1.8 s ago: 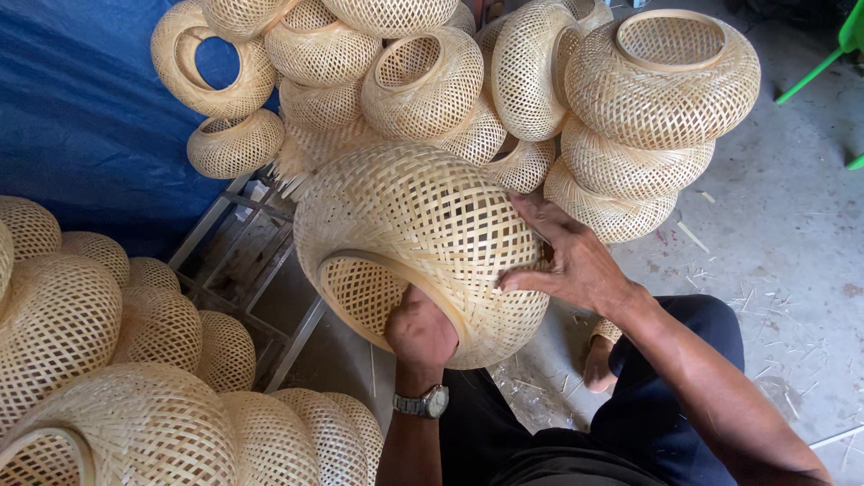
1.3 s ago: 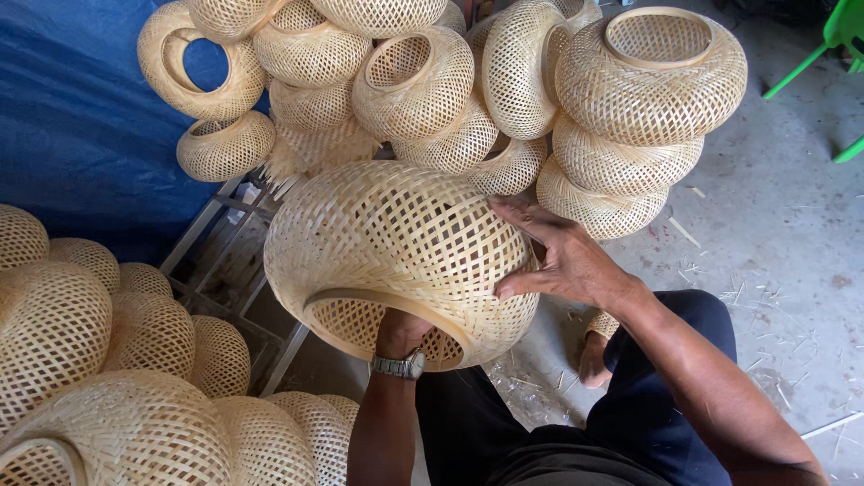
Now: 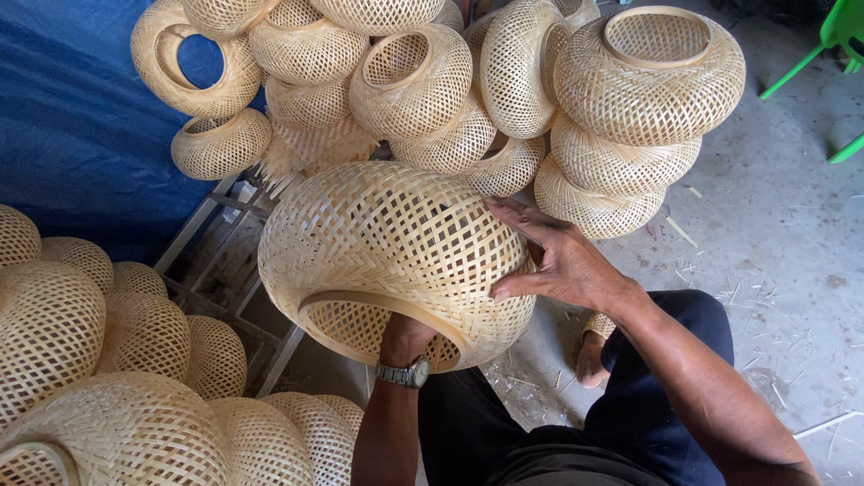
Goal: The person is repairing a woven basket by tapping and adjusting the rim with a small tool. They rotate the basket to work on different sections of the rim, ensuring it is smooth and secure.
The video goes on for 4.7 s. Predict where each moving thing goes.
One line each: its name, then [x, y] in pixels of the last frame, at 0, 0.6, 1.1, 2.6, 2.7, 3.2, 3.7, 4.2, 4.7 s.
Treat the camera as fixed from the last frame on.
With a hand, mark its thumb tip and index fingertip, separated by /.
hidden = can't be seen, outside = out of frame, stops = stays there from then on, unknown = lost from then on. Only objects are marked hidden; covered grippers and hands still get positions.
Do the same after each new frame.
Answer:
round woven bamboo basket: [397, 265] [397, 267] [408, 263] [417, 262] [420, 263] [429, 270] [427, 270] [422, 272] [419, 272]
left hand: [415, 278]/[445, 266] [430, 287]/[450, 275] [426, 299]/[432, 271] [447, 280]/[436, 255] [438, 277]/[434, 256] [442, 278]/[430, 252] [442, 286]/[429, 263] [438, 293]/[425, 269] [426, 286]/[427, 266]
right hand: [500, 305]/[489, 210] [497, 304]/[486, 212] [494, 299]/[494, 207] [506, 286]/[499, 254] [496, 279]/[494, 257] [506, 276]/[498, 244] [495, 289]/[490, 272] [489, 288]/[483, 269] [488, 290]/[486, 264]

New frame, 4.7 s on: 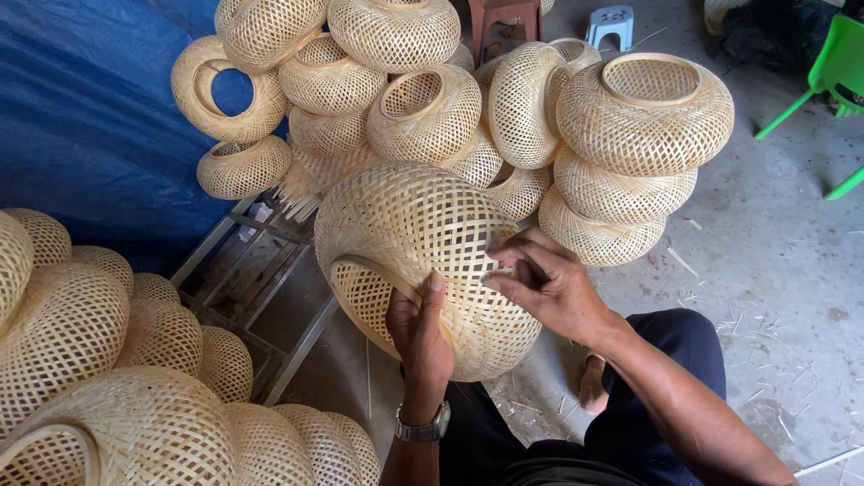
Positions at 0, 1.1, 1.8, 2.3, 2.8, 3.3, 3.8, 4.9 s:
round woven bamboo basket: [427, 270] [411, 259] [401, 264] [394, 266] [394, 266] [393, 269] [391, 271] [398, 228]
knife with wooden handle: hidden hidden [560, 281] [584, 242] [576, 234] [562, 248] hidden [586, 256]
left hand: [433, 282]/[435, 266] [424, 285]/[420, 272] [412, 292]/[411, 280] [430, 298]/[429, 274] [431, 301]/[431, 277] [429, 300]/[428, 276] [422, 299]/[423, 280] [417, 293]/[402, 273]
right hand: [489, 287]/[488, 263] [486, 301]/[481, 283] [506, 272]/[493, 244] [499, 277]/[471, 220] [482, 274]/[447, 216] [494, 264]/[454, 245] [518, 213]/[503, 187] [492, 265]/[489, 195]

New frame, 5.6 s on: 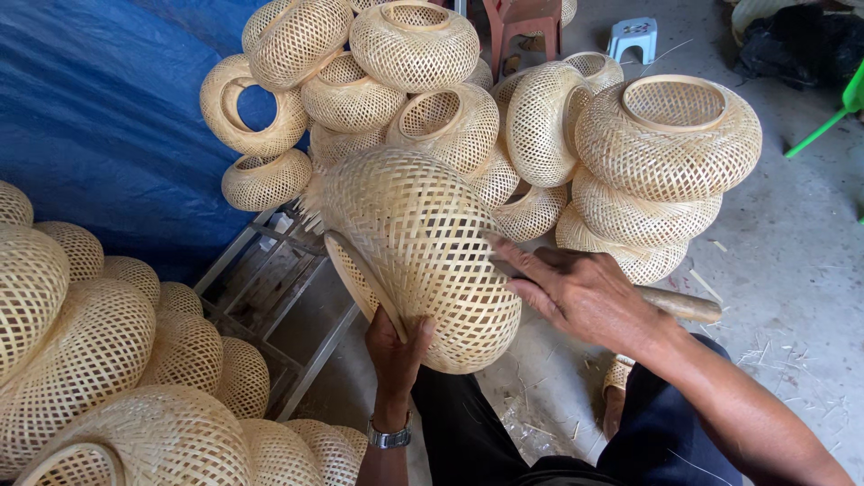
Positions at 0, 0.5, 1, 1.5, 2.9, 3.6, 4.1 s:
round woven bamboo basket: [421, 259] [426, 262] [431, 270] [448, 277] [470, 288] [415, 258] [426, 251]
knife with wooden handle: [606, 288] [608, 287] [604, 293] [595, 299] [609, 275] [647, 280] [617, 287]
left hand: [425, 323]/[414, 301] [422, 326]/[412, 299] [422, 326]/[412, 297] [413, 327]/[410, 294] [412, 302]/[422, 266] [435, 285]/[428, 268] [432, 297]/[424, 273]
right hand: [510, 293]/[491, 237] [510, 293]/[493, 232] [513, 293]/[485, 255] [506, 292]/[487, 259] [526, 287]/[493, 258] [542, 251]/[536, 206] [516, 288]/[508, 223]

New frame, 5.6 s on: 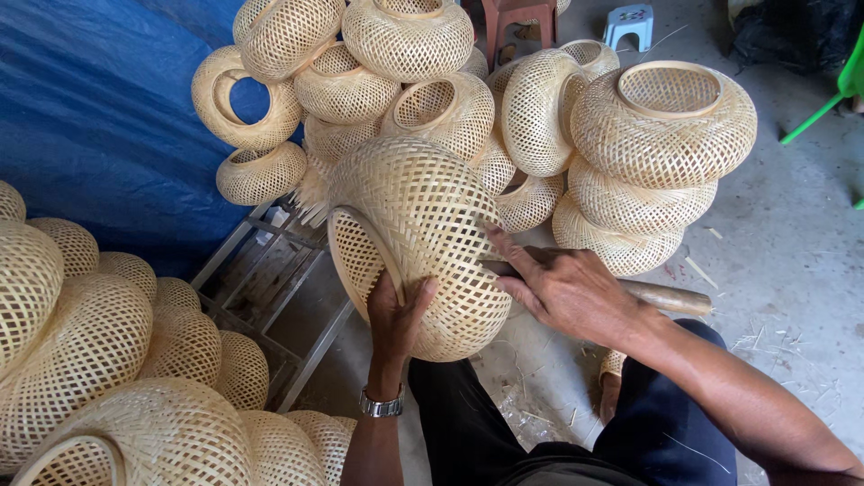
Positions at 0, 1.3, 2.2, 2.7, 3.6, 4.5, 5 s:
round woven bamboo basket: [420, 247] [421, 246] [402, 236] [404, 238] [405, 243] [413, 245] [415, 253]
knife with wooden handle: [597, 285] [623, 289] [585, 276] [583, 273] [561, 318] [539, 281] [581, 264]
left hand: [431, 283]/[421, 263] [417, 278]/[407, 253] [422, 285]/[410, 266] [421, 287]/[410, 270] [421, 279]/[413, 272] [420, 280]/[409, 260] [414, 279]/[405, 258]
right hand: [498, 287]/[490, 220] [539, 268]/[536, 249] [491, 283]/[473, 223] [490, 283]/[468, 228] [486, 317]/[445, 300] [478, 286]/[459, 232] [494, 240]/[477, 206]

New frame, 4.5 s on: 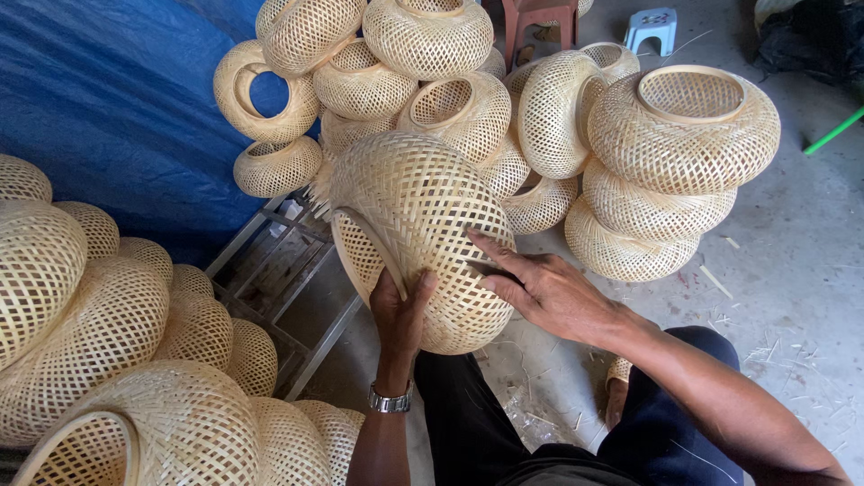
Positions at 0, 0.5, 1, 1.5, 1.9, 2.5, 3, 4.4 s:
round woven bamboo basket: [423, 242] [424, 250] [435, 255] [439, 260] [430, 262] [420, 249] [419, 250] [435, 214]
knife with wooden handle: [547, 282] [589, 267] [574, 264] [556, 260] [553, 267] hidden hidden [618, 288]
left hand: [428, 276]/[418, 257] [423, 275]/[415, 255] [423, 291]/[422, 263] [421, 293]/[424, 268] [424, 291]/[423, 266] [418, 295]/[412, 270] [416, 301]/[410, 277] [358, 240]/[384, 225]
right hand: [486, 285]/[469, 231] [503, 240]/[488, 206] [484, 295]/[466, 259] [480, 302]/[468, 272] [475, 312]/[459, 280] [472, 298]/[474, 273] [467, 304]/[469, 281] [521, 285]/[518, 233]

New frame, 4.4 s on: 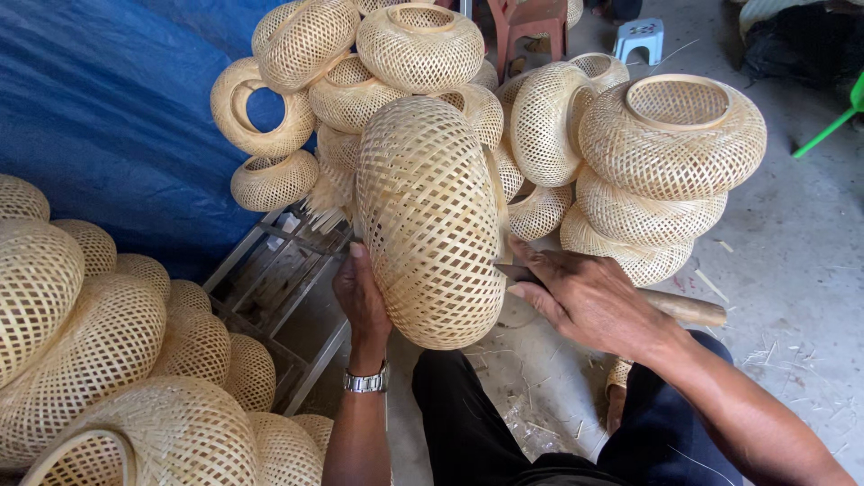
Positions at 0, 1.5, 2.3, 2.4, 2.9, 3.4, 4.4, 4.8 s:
round woven bamboo basket: [431, 223] [433, 250] [445, 320] [445, 319] [445, 319] [442, 321] [465, 313] [472, 270]
knife with wooden handle: [610, 293] [594, 302] hidden hidden hidden hidden hidden hidden
left hand: [354, 249]/[380, 234] [357, 267]/[385, 253] [391, 321]/[417, 289] [399, 318]/[425, 289] [413, 314]/[437, 289] [417, 316]/[441, 292] [362, 335]/[406, 317] [385, 275]/[406, 257]
right hand: [516, 292]/[512, 240] [503, 301]/[515, 258] [509, 371]/[486, 271] [517, 373]/[490, 274] [525, 377]/[499, 278] [527, 380]/[496, 283] [513, 376]/[516, 267] [520, 348]/[531, 261]

